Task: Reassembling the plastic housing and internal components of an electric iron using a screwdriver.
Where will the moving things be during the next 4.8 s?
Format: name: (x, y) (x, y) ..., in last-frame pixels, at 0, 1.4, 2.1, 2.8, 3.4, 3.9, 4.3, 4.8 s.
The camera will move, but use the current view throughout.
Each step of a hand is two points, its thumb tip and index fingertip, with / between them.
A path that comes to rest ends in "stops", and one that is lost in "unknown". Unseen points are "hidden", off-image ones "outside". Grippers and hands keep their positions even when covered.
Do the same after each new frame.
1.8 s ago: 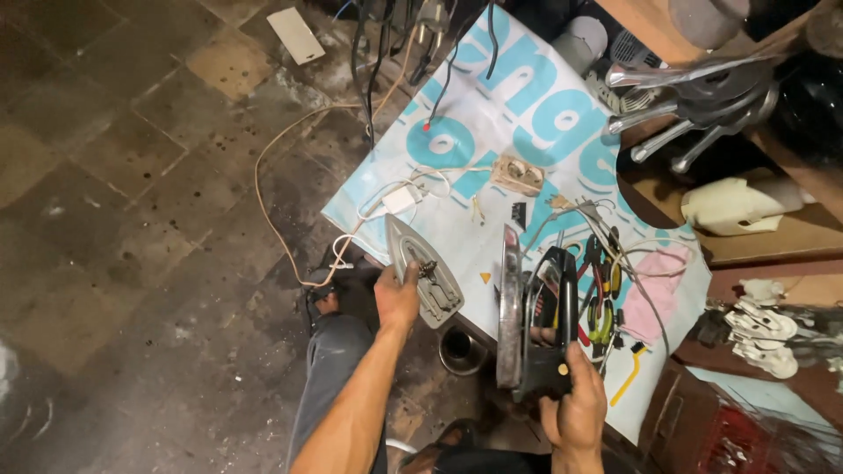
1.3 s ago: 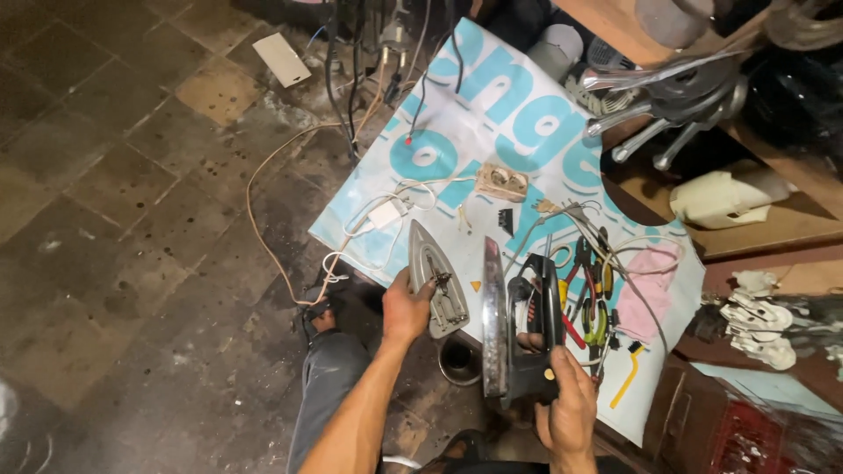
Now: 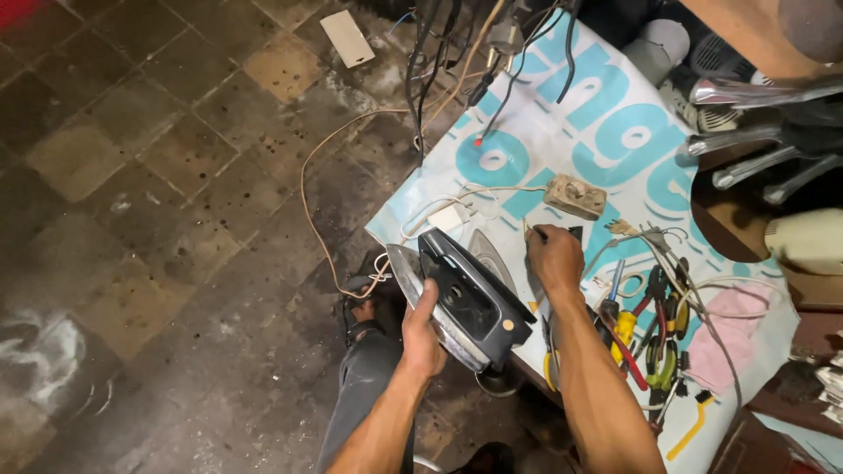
black and chrome iron housing: (460, 300) outside outside outside outside outside outside outside
short cream sleeved wires: (527, 232) outside outside outside outside outside outside outside
left hand: (430, 285)/(433, 278) outside outside outside outside outside outside outside
right hand: (530, 233)/(534, 230) outside outside outside outside outside outside outside

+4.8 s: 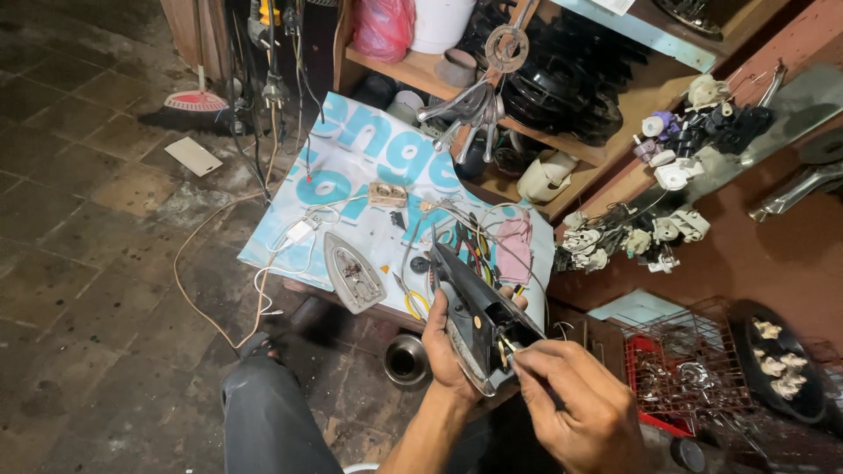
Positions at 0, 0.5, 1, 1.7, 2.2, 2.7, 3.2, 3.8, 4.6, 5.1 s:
black and chrome iron housing: (479, 319) (477, 321) (477, 321) (447, 400) (462, 407) (473, 411) (473, 410) (460, 407) (437, 367) (438, 372)
short cream sleeved wires: (507, 348) (509, 344) (509, 343) (516, 359) (516, 367) (534, 380) (515, 365) (505, 361) (508, 408) (466, 396)
left hand: (437, 292)/(492, 283) (441, 295)/(497, 287) (438, 298)/(496, 290) (412, 369)/(502, 344) (440, 409)/(500, 350) (450, 417)/(492, 359) (455, 404)/(490, 355) (433, 375)/(492, 347) (398, 336)/(451, 340) (400, 338)/(452, 342)
right hand: (523, 377)/(519, 362) (524, 367)/(521, 351) (520, 362)/(520, 345) (539, 368)/(538, 358) (511, 374)/(507, 364) (512, 375)/(511, 370) (507, 375)/(501, 359) (524, 392)/(515, 366) (531, 428)/(537, 419) (491, 424)/(482, 407)

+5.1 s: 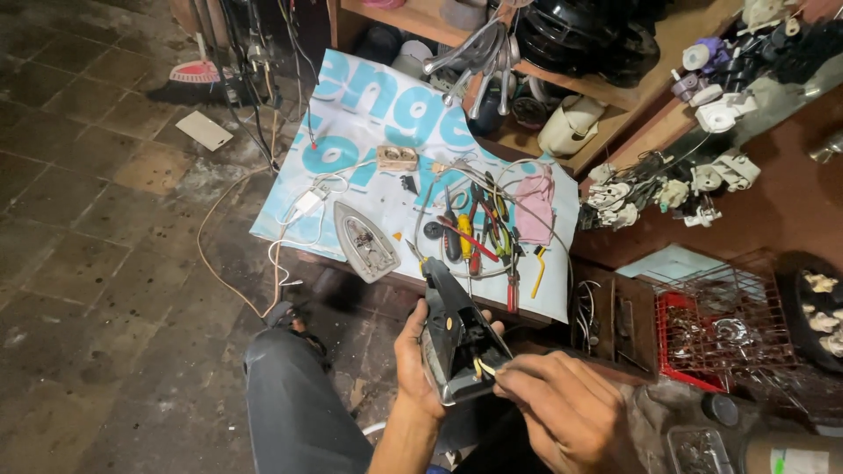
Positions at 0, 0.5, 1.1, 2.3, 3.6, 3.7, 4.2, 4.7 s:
black and chrome iron housing: (460, 337) (462, 336) (460, 334) (469, 337) (479, 358) (484, 361) (491, 376) (489, 374)
short cream sleeved wires: (485, 369) (489, 364) (487, 350) (479, 340) (478, 386) (478, 390) (492, 412) (505, 398)
left hand: (419, 303)/(474, 307) (424, 302)/(482, 312) (426, 303)/(484, 312) (438, 311)/(465, 311) (448, 311)/(491, 321) (458, 316)/(485, 325) (469, 319)/(497, 321) (462, 314)/(511, 336)
right hand: (513, 397)/(501, 381) (519, 394)/(497, 374) (505, 374)/(493, 353) (497, 371)/(488, 348) (511, 413)/(483, 392) (494, 421)/(487, 400) (511, 425)/(515, 412) (535, 414)/(533, 403)

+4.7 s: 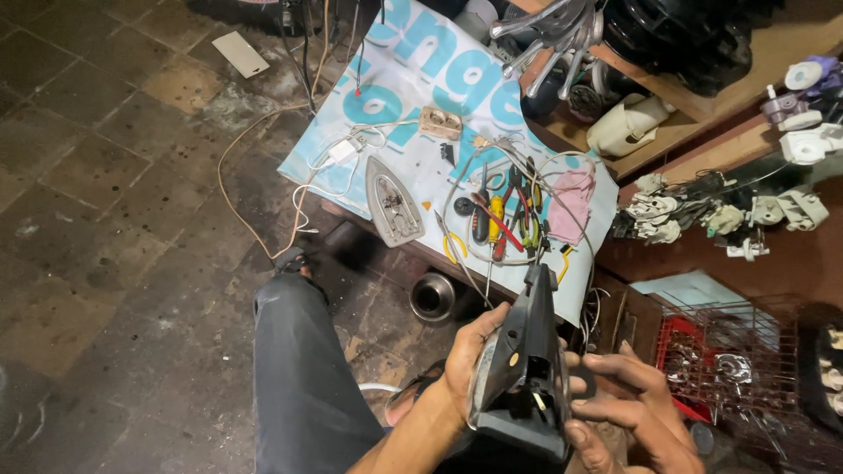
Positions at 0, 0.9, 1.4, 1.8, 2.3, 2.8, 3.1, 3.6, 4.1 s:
black and chrome iron housing: (524, 371) (528, 343) (521, 335) (520, 332) (507, 326) (492, 321) (484, 320) stops
short cream sleeved wires: (537, 399) (559, 356) hidden hidden hidden hidden hidden hidden (528, 356)
left hand: (505, 304)/(558, 339) (490, 306)/(525, 314) (475, 303)/(518, 308) (464, 296)/(508, 296) (451, 295)/(491, 286) (445, 292)/(482, 283) (440, 287)/(488, 279) stops
right hand: (575, 426)/(575, 413) (574, 385)/(584, 368) (548, 369)/(560, 356) (550, 366)/(563, 356) (551, 368)/(559, 357) (528, 372)/(537, 356) (519, 375)/(530, 359) (522, 380)/(523, 368) (510, 387)/(516, 367)

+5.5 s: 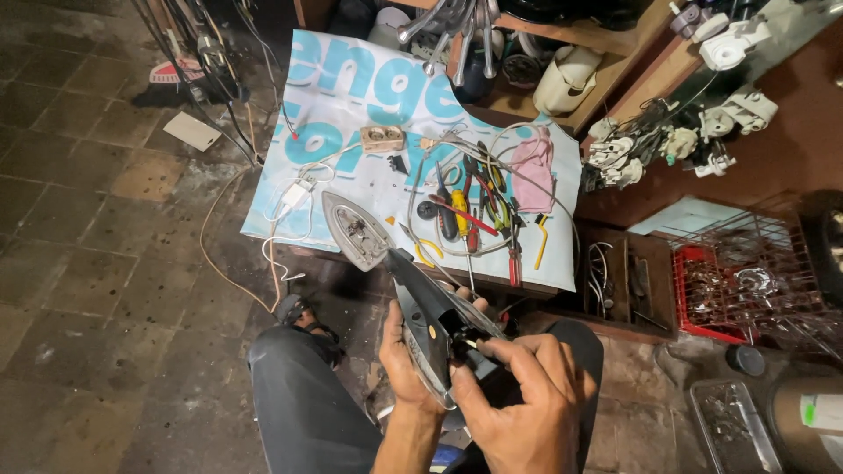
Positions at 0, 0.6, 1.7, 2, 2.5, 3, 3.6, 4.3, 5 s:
black and chrome iron housing: (441, 329) (437, 327) (442, 327) (445, 325) (439, 324) (455, 323) (459, 321) (460, 324) (453, 323)
left hand: (394, 305)/(443, 285) (391, 305)/(438, 285) (395, 303)/(457, 291) (398, 301)/(448, 287) (388, 302)/(438, 282) (414, 299)/(443, 298) stops
right hand: (462, 375)/(481, 351) (464, 377)/(487, 349) (469, 376)/(474, 362) (478, 375)/(475, 355) (481, 373)/(480, 351) (487, 364)/(497, 350) (479, 365)/(496, 356) (481, 353)/(497, 345) (478, 351)/(481, 341)

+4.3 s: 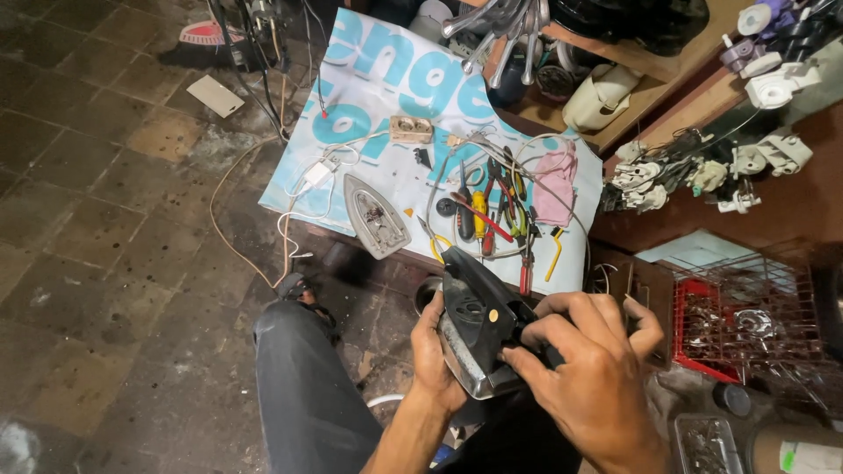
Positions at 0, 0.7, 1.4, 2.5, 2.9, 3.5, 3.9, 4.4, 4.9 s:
grey metal iron soleplate: (375, 217) (375, 217) (375, 217) (375, 217) (375, 217) (375, 217) (375, 217) (375, 217) (378, 237)
black and chrome iron housing: (483, 323) (474, 322) (471, 325) (468, 333) (467, 337) (474, 333) (457, 320) (466, 279) (455, 247)
left hand: (439, 295)/(475, 295) (438, 292)/(470, 299) (430, 295)/(455, 309) (395, 327)/(438, 295) (393, 330)/(433, 296) (405, 309)/(448, 283) (394, 299)/(438, 281) (364, 273)/(375, 276) (378, 255)/(374, 257)
right hand: (510, 354)/(528, 348) (511, 352)/(515, 342) (528, 357)/(526, 339) (572, 378)/(567, 355) (569, 384)/(572, 370) (566, 356)/(529, 330) (510, 354)/(508, 322) (499, 299)/(503, 284) (480, 261)/(489, 252)

